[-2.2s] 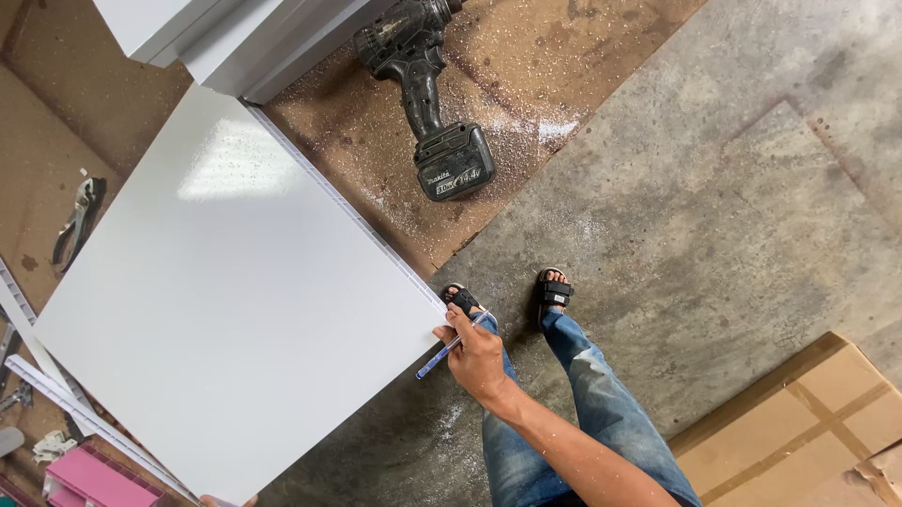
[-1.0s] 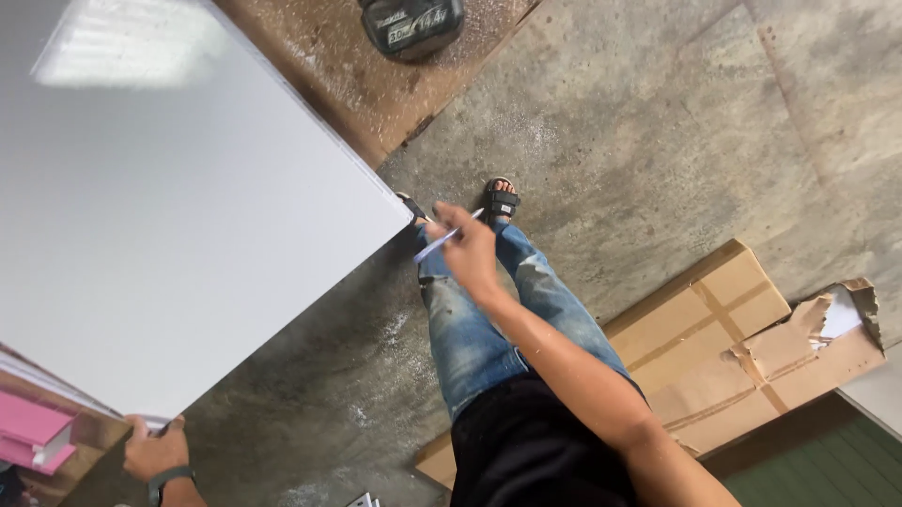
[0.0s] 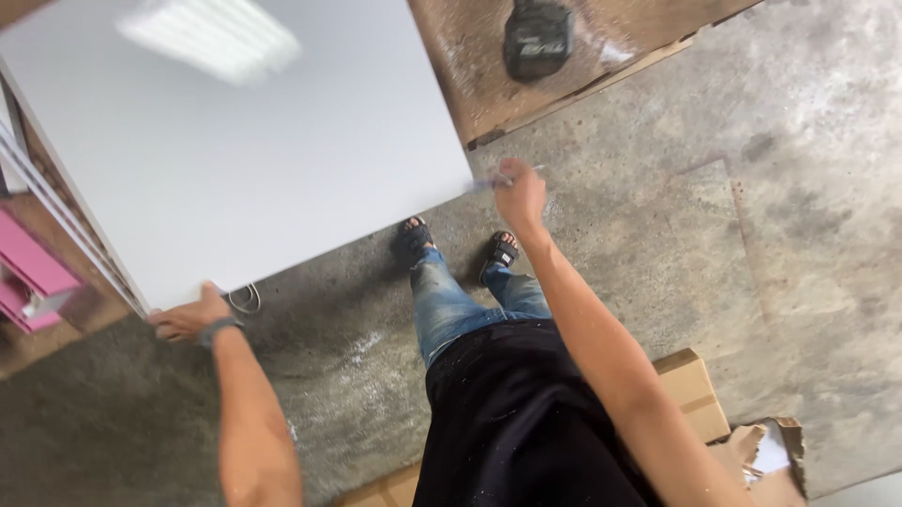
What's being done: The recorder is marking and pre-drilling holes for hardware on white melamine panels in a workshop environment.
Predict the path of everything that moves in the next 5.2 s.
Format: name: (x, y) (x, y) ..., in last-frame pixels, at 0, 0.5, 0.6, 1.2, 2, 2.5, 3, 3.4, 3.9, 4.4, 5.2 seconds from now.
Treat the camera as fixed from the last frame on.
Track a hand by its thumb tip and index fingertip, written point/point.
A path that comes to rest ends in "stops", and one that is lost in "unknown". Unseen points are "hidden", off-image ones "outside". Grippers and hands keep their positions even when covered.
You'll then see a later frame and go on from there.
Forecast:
large glossy white panel: (233, 120) (276, 122) (270, 122) (273, 118) (243, 112) (257, 136) (260, 138) (252, 141) (272, 144) (307, 128) (308, 135)
blue ballpoint pen: (502, 179) (470, 207) (469, 212) (466, 221) (478, 210) (486, 192) (495, 191) (489, 190) (501, 203) (506, 216) (448, 62)
left hand: (212, 281)/(177, 295) (447, 219)/(471, 167) (448, 218)/(469, 171) (441, 215)/(463, 174) (342, 231)/(308, 203) (190, 317)/(175, 316) (201, 311)/(196, 309) (195, 311)/(191, 308) (230, 307)/(198, 320) (361, 253)/(340, 259) (351, 268)/(329, 280)
right hand: (497, 183)/(497, 169) (477, 215)/(473, 180) (474, 217)/(472, 186) (472, 220)/(466, 192) (469, 204)/(472, 187) (480, 185)/(488, 185) (488, 185)/(492, 189) (485, 184)/(488, 186) (498, 195)/(502, 198) (502, 204)/(509, 205) (437, 55)/(452, 36)

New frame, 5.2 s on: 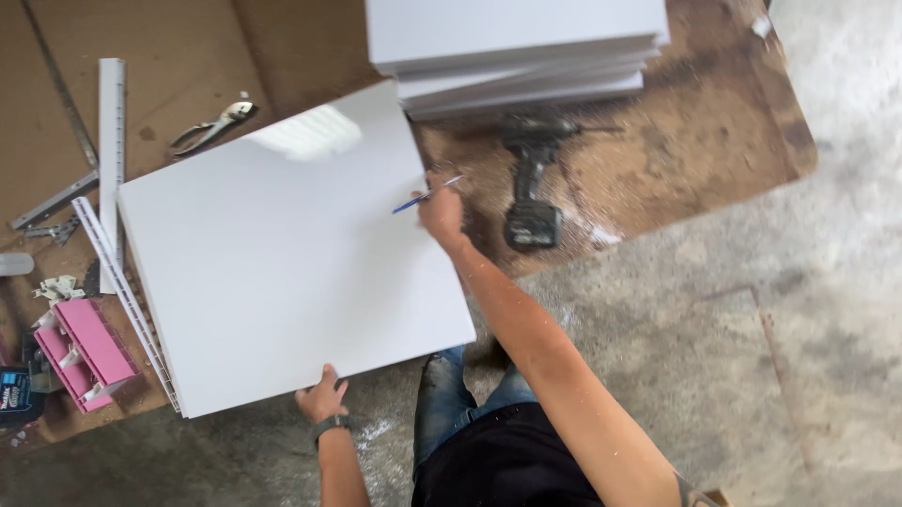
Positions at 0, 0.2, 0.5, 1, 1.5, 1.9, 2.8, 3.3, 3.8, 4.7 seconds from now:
large glossy white panel: (296, 253) (288, 246) (286, 252) (263, 240) (250, 232) (275, 244) (283, 251) (226, 284) (63, 382) (265, 269)
blue ballpoint pen: (426, 196) (422, 138) (419, 130) (423, 132) (408, 164) (414, 169) (407, 180) (237, 273) (66, 306) (426, 294)
left hand: (325, 369)/(305, 376) (256, 383)/(209, 399) (219, 257)/(183, 236) (267, 158)/(248, 132) (385, 81)/(387, 77) (391, 79)/(384, 80) (209, 352)/(207, 354) (41, 406)/(54, 407) outside (246, 414)/(227, 393)
right hand: (415, 192)/(432, 174) (409, 138)/(422, 133) (411, 131)/(419, 123) (413, 127)/(423, 119) (400, 155)/(415, 138) (406, 165)/(417, 153) (392, 177)/(416, 138) (216, 271)/(228, 225) (29, 330)/(39, 276) (377, 315)/(392, 250)

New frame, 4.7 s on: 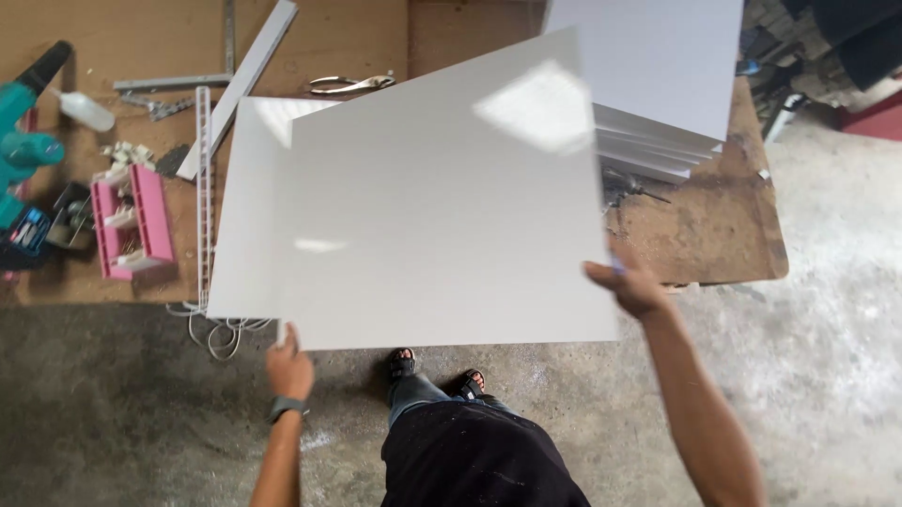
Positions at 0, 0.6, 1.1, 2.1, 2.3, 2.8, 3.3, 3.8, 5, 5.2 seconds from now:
large glossy white panel: (444, 211) (390, 220) (392, 211) (400, 196) (399, 195) (402, 204) (397, 206) (399, 197) (489, 207) (482, 211)
blue ballpoint pen: (617, 262) (541, 292) (546, 324) (545, 330) (549, 331) (565, 321) (550, 323) (550, 316) (546, 349) (549, 354)
left hand: (303, 348)/(289, 322) (276, 359)/(256, 326) (282, 337)/(265, 304) (269, 322)/(249, 290) (269, 320)/(249, 286) (266, 322)/(251, 291) (264, 321)/(254, 292) (268, 315)/(258, 288) (516, 120)/(517, 113) (511, 132)/(508, 119)
right hand: (582, 263)/(579, 229) (527, 291)/(559, 260) (545, 330)/(558, 290) (544, 326)/(552, 304) (540, 326)/(557, 305) (561, 315)/(555, 315) (551, 317)/(551, 317) (554, 311)/(553, 314) (548, 336)/(554, 337) (547, 341)/(551, 340)

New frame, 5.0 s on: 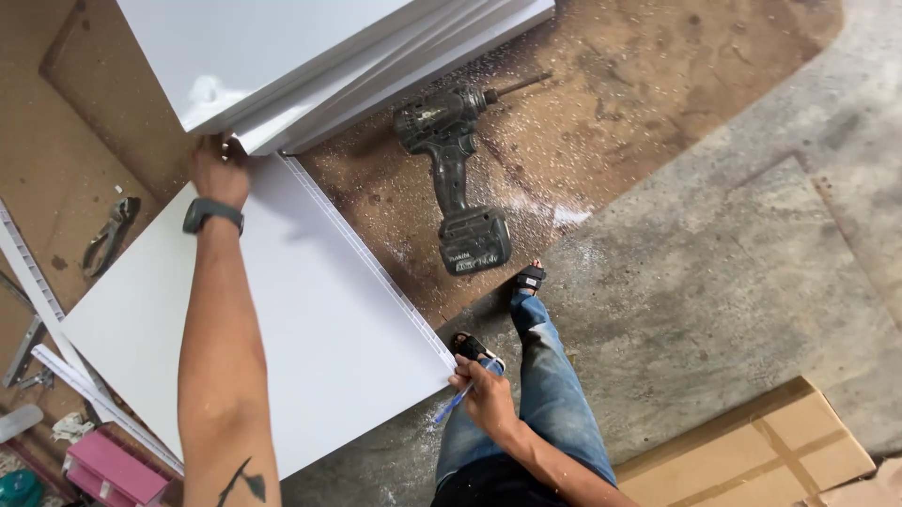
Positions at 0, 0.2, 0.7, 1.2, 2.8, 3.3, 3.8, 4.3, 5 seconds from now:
large glossy white panel: (268, 324) (268, 331) (267, 313) (260, 311) (279, 306) (283, 298) (287, 291) (291, 303) (280, 333)
blue ballpoint pen: (457, 400) (462, 404) (466, 396) (468, 386) (466, 390) (461, 389) (458, 383) (469, 385) (489, 372)
left hand: (231, 143)/(228, 128) (258, 143)/(240, 129) (245, 149)/(240, 136) (245, 127)/(240, 127) (241, 140)/(239, 117) unknown
right hand: (454, 377)/(462, 372) (455, 385)/(462, 377) (459, 378)/(464, 378) (459, 368)/(463, 369) (460, 368)/(466, 372) (454, 370)/(454, 359) (451, 365)/(449, 371) (462, 368)/(461, 376) (481, 365)/(493, 347)

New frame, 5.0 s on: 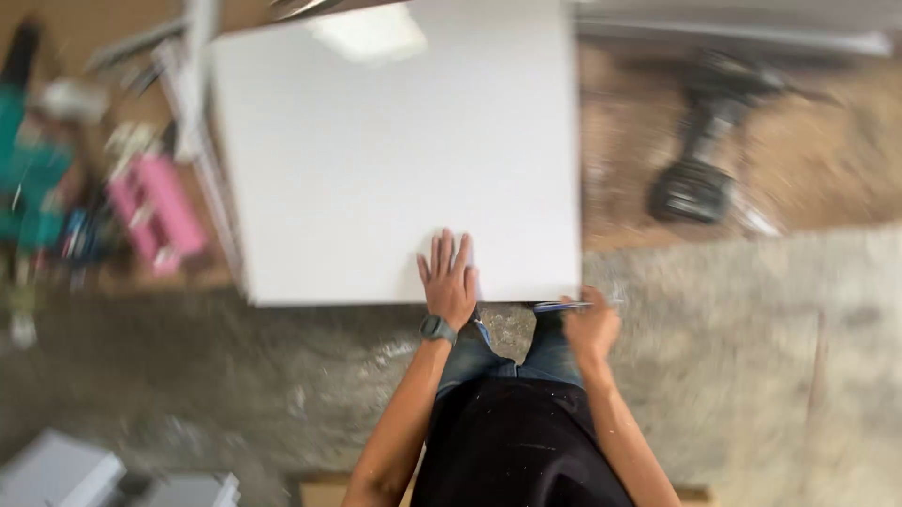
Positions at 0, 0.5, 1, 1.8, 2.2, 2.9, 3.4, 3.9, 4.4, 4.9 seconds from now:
large glossy white panel: (402, 155) (386, 178) (408, 186) (451, 171) (489, 148) (490, 165) (462, 163) (384, 170) stops
blue ballpoint pen: (567, 306) (568, 311) (606, 312) (664, 230) (683, 143) (680, 71) (674, 63) (445, 228) (437, 234) (434, 240)
narrow white ribbed strip: (202, 162) (202, 162) (202, 162) (202, 162) (202, 162) (202, 162) (202, 162) (271, 154) (263, 171) (262, 189)
left hand: (471, 261)/(463, 230) (342, 278)/(322, 276) (328, 280)/(298, 274) (433, 268)/(442, 272) (429, 278)/(433, 280) (440, 295)/(446, 292) (398, 277)/(360, 292) (308, 216)/(302, 214) (318, 234)/(312, 224) (314, 232)/(309, 219)
right hand: (565, 296)/(584, 287) (611, 288)/(614, 276) (648, 285)/(649, 273) (636, 208)/(668, 194) (653, 139)/(673, 106) (647, 74)/(659, 55) (655, 70)/(691, 42) (499, 218)/(523, 183) (499, 222)/(521, 186) (501, 227)/(522, 190)

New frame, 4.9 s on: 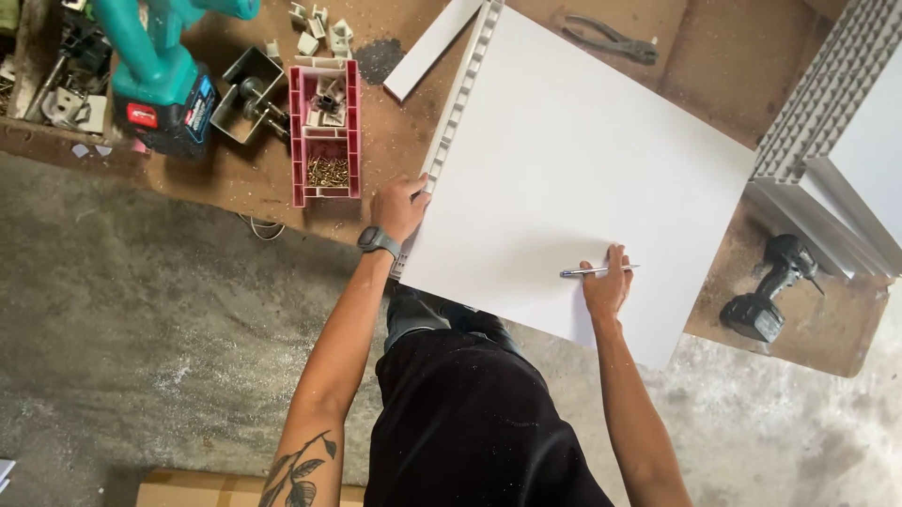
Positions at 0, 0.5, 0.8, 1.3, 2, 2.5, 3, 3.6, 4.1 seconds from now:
blue ballpoint pen: (598, 270) (597, 271) (596, 267) (571, 237) (542, 201) stops
black cordless drill: (771, 286) (771, 286) (771, 286) (771, 286) (771, 286) (741, 293) (767, 266) (594, 290) (502, 243)
narrow white ribbed strip: (448, 138) (445, 142) (437, 140) (434, 118) stops
left hand: (426, 195)/(424, 178) (418, 204)/(427, 186) (418, 200)/(423, 179) (335, 158)/(338, 152) (316, 140)/(320, 124) (270, 189)/(272, 203) (346, 191)/(353, 187) (469, 131)/(478, 139) (430, 96)/(439, 104)
right hand: (581, 266)/(612, 246) (585, 266)/(616, 247) (587, 262)/(617, 242) (560, 242)/(575, 228) (658, 291)/(697, 288) (741, 279)/(771, 284) (764, 251)/(804, 251) (579, 310)/(614, 234) (481, 245)/(521, 180)

